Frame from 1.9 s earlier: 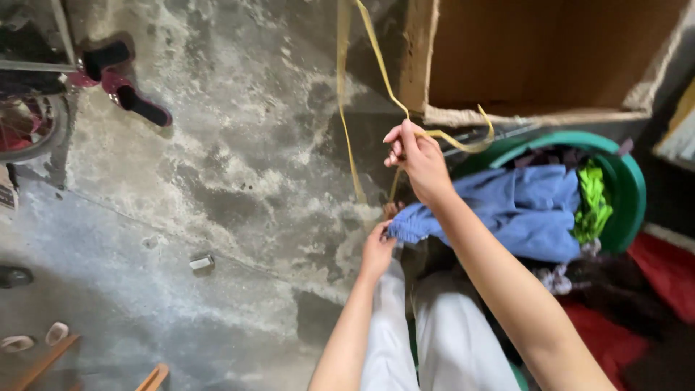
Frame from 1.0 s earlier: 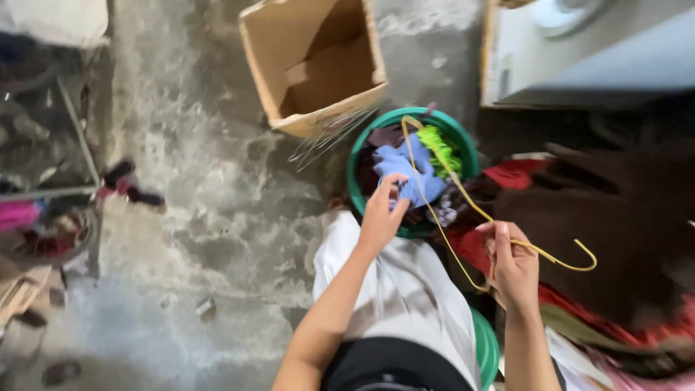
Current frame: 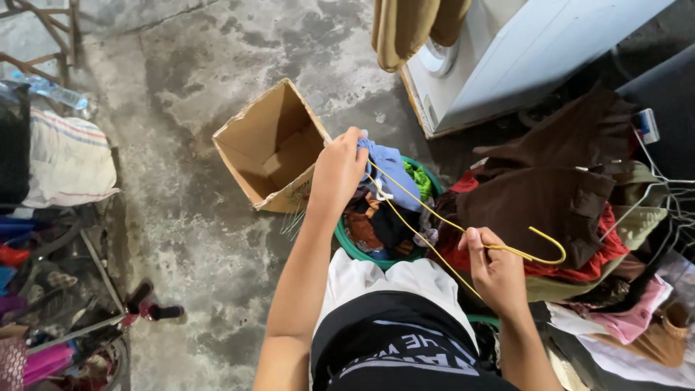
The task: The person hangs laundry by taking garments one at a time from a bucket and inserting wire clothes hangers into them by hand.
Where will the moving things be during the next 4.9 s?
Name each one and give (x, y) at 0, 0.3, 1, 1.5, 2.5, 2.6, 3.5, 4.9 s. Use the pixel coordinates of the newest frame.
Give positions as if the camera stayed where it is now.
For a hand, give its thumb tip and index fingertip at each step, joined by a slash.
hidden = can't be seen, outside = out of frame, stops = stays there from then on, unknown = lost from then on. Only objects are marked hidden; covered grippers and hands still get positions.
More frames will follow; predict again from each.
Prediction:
yellow wire hanger: (450, 232) (462, 235) (459, 224) (462, 213) (435, 113) (415, 117) (369, 142) (435, 177)
blue pants: (389, 176) (389, 179) (391, 172) (396, 174) (373, 191) (374, 193) (386, 199) (405, 203)
left hand: (363, 145)/(360, 136) (374, 128)/(371, 121) (380, 119)/(378, 105) (405, 148)/(402, 124) (324, 133)/(333, 132) (303, 140)/(314, 138) (272, 163)/(285, 154) (355, 169)/(355, 170)
right hand: (471, 231)/(464, 249) (488, 232)/(479, 251) (482, 231)/(473, 249) (490, 205)/(475, 223) (402, 226)/(405, 217) (427, 227)/(436, 214) (500, 232)/(500, 202) (461, 203)/(465, 189)

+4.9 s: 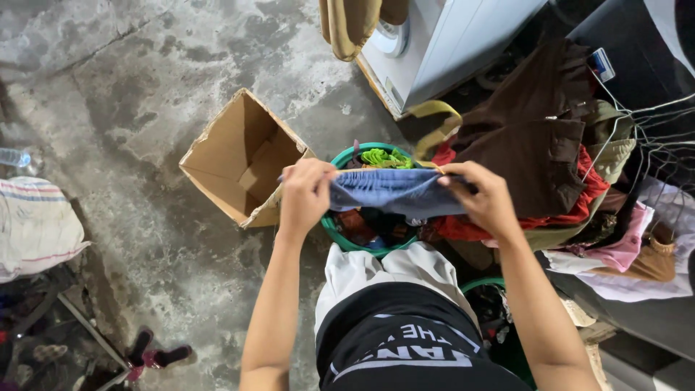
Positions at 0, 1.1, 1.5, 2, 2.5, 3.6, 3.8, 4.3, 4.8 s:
yellow wire hanger: (413, 164) (387, 169) (526, 123) (667, 78) (677, 74) hidden hidden hidden hidden
blue pants: (389, 192) (369, 206) (419, 188) (459, 162) (467, 156) stops
mauve garment with ties: (344, 179) (344, 179) (344, 179) (344, 179) (344, 179) (344, 179) (344, 179) (344, 179) (324, 172)
left hand: (332, 175)/(332, 176) (357, 151)/(362, 141) (470, 146)/(480, 110) (604, 142)/(630, 109) (609, 144)/(624, 113) (335, 223)/(334, 217) (326, 228)/(326, 224) (324, 231)/(324, 227) (321, 226)/(322, 223)
right hand: (443, 183)/(444, 168) (410, 228)/(412, 219) (505, 192)/(507, 188) (591, 154)/(586, 153) (586, 165)/(614, 143) (381, 229)/(379, 212) (353, 228)/(356, 218) (349, 214)/(352, 206) (333, 194)/(329, 183)

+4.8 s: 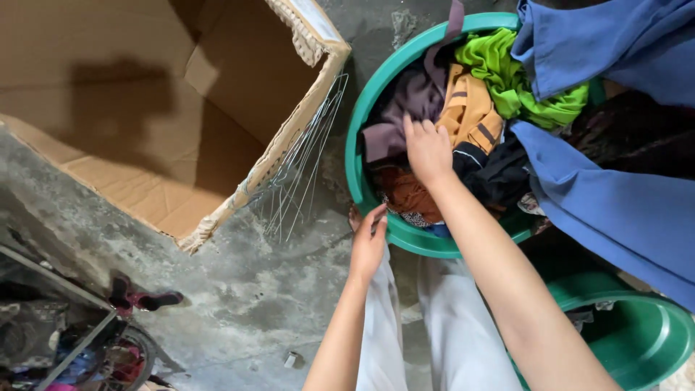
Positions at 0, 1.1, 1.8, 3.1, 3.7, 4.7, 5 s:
mauve garment with ties: (407, 109) (462, 230) outside (324, 308) (284, 276) (310, 342) outside
thin silver wire hanger: hidden hidden hidden hidden (343, 157) (344, 198) (399, 316)
left hand: (384, 218)/(383, 204) (440, 293)/(437, 242) unknown
right hand: (412, 142)/(403, 114) (508, 311)/(565, 263) outside (366, 233)/(365, 221) (340, 146)/(331, 138) (357, 175)/(352, 167) (435, 352)/(425, 328)

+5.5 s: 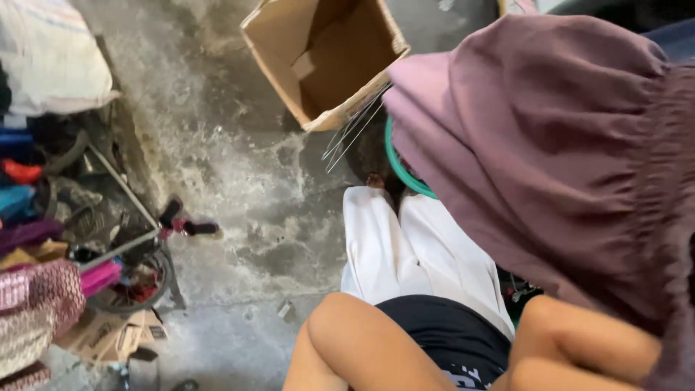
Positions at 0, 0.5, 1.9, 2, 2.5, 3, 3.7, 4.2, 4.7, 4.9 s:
mauve garment with ties: (554, 163) (636, 269) (594, 262) (587, 266) (529, 205) (529, 210) (522, 223) (533, 224) (560, 229) (555, 234)
thin silver wire hanger: (501, 161) outside outside outside (618, 195) (589, 179) (572, 205) (558, 224) (553, 260) (552, 262)
left hand: (545, 343)/(507, 288) (638, 288)/(643, 279) (578, 224)/(614, 220) (572, 225)/(603, 221) (546, 239)/(574, 243) (450, 214)/(473, 217) (429, 209)/(444, 216) (427, 212)/(450, 216) (507, 268)/(492, 247) (510, 254)/(499, 237)
right hand: (582, 174)/(568, 168) outside outside outside (546, 181)/(539, 170) (610, 186)/(596, 178) outside/(627, 214) outside/(634, 212) (679, 218)/(640, 216) (656, 234)/(619, 222)

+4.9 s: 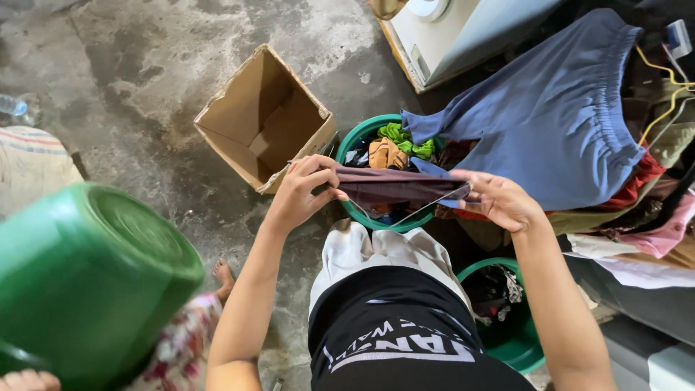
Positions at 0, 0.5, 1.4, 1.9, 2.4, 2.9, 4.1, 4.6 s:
mauve garment with ties: (393, 187) (390, 190) (377, 171) (382, 173) (394, 175) (385, 152) (455, 183) (463, 142)
thin silver wire hanger: (400, 209) (395, 168) (359, 142) (389, 147) (383, 146) (390, 129) (463, 141) (501, 115)
left hand: (345, 197)/(332, 185) (362, 171)/(342, 172) (361, 147)/(357, 136) (365, 141)/(366, 142) (358, 142)/(354, 139) (315, 141)/(321, 131) (430, 133)/(437, 126) (481, 93)/(489, 82)
right hand: (476, 177)/(456, 178) (453, 170)/(455, 166) (439, 166)/(433, 148) (433, 164)/(424, 148) (419, 159)/(419, 143) (446, 167)/(456, 153) (505, 180)/(510, 171) (510, 157)/(513, 141)

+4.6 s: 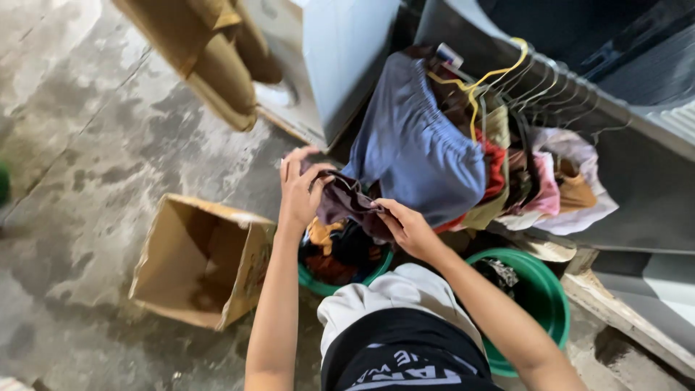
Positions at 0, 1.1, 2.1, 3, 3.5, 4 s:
mauve garment with ties: (353, 204) (415, 105) (411, 197) stops
thin silver wire hanger: (353, 187) (484, 79) hidden hidden hidden hidden
black garment with yellow print: (353, 248) (353, 248) (353, 248) (350, 247) (341, 258) (331, 265)
left hand: (327, 179)/(329, 169) (446, 130)/(463, 97) (311, 254)/(316, 249) (322, 284)/(326, 281) (321, 262)/(336, 259) (298, 289)/(300, 281)
right hand: (380, 215)/(376, 201) (463, 117)/(481, 83) (357, 245)/(357, 240) (350, 244)/(348, 239) (330, 279)/(324, 278) (343, 273)/(334, 263)

